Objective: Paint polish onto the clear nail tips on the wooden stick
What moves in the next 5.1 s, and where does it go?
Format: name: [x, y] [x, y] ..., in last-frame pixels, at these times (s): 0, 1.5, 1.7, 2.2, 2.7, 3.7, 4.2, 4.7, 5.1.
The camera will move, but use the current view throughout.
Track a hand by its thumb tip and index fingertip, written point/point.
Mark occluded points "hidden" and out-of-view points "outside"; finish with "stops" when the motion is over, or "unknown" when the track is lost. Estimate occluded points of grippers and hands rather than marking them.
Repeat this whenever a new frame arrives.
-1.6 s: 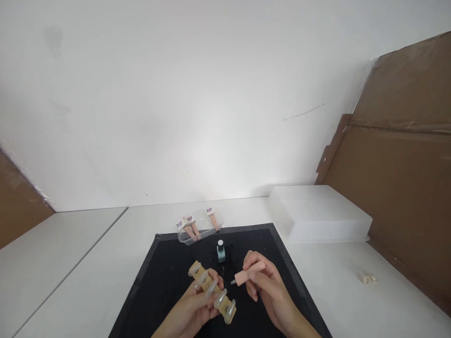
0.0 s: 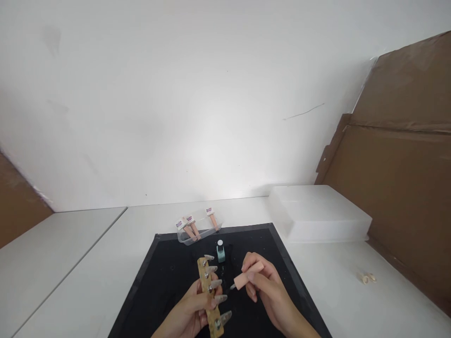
pink-handled nail polish brush: [247, 276] [241, 281] [246, 276] [244, 280] [240, 283] [246, 277] [243, 280] [243, 281] [247, 277]
left hand: [216, 305]/[216, 283] [217, 304]/[219, 282] [217, 306]/[218, 283] [217, 305]/[218, 283] [217, 304]/[219, 280] [220, 306]/[218, 285] [220, 308]/[218, 290] [222, 312]/[218, 293] [220, 317]/[219, 297]
right hand: [247, 270]/[246, 274] [237, 275]/[239, 279] [242, 270]/[244, 274] [240, 275]/[242, 278] [237, 276]/[237, 280] [243, 270]/[245, 273] [239, 272]/[241, 278] [239, 273]/[241, 280] [242, 267]/[246, 276]

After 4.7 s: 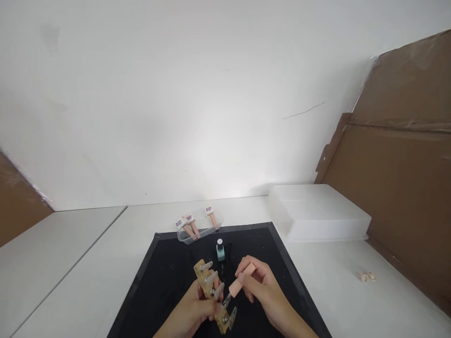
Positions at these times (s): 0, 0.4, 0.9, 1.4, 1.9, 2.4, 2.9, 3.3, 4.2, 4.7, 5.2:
left hand: [219, 312]/[216, 293] [218, 317]/[217, 296] [216, 317]/[218, 295] [219, 307]/[217, 289] [216, 303]/[216, 282] [216, 301]/[216, 280] [216, 303]/[216, 283] [218, 300]/[217, 284] [216, 300]/[216, 284] stops

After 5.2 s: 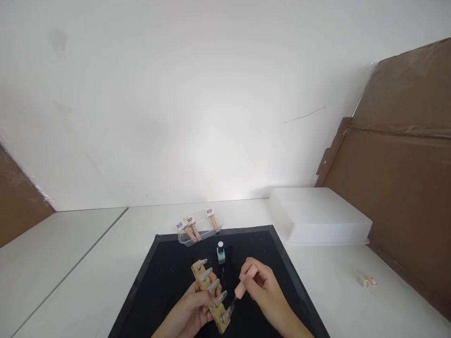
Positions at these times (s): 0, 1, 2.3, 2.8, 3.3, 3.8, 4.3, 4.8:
left hand: [215, 304]/[215, 284] [214, 307]/[214, 286] [214, 304]/[214, 284] [213, 301]/[213, 282] [214, 297]/[214, 280] stops
right hand: [238, 273]/[245, 285] [238, 273]/[243, 284] [241, 270]/[245, 280] [241, 266]/[246, 276] [237, 274]/[241, 284] [240, 280]/[239, 286] [243, 267]/[246, 280] [238, 270]/[243, 281]

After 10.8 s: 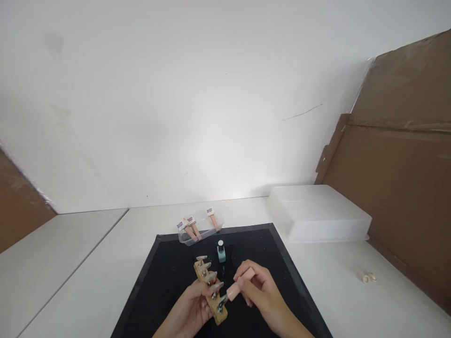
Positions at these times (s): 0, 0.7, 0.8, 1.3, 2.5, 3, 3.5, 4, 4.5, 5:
wooden stick with clear nail tips: [211, 293] [207, 295] [204, 296] [199, 300] [210, 292] stops
pink-handled nail polish brush: [239, 285] [239, 282] [236, 285] [232, 286] [240, 288] [246, 280] stops
left hand: [215, 292]/[215, 278] [210, 294]/[211, 279] [207, 297]/[208, 281] [201, 301]/[203, 285] [213, 295]/[213, 279] stops
right hand: [236, 274]/[237, 283] [238, 268]/[236, 280] [235, 269]/[234, 281] [234, 275]/[227, 281] [236, 281]/[234, 290] [242, 270]/[243, 281] stops

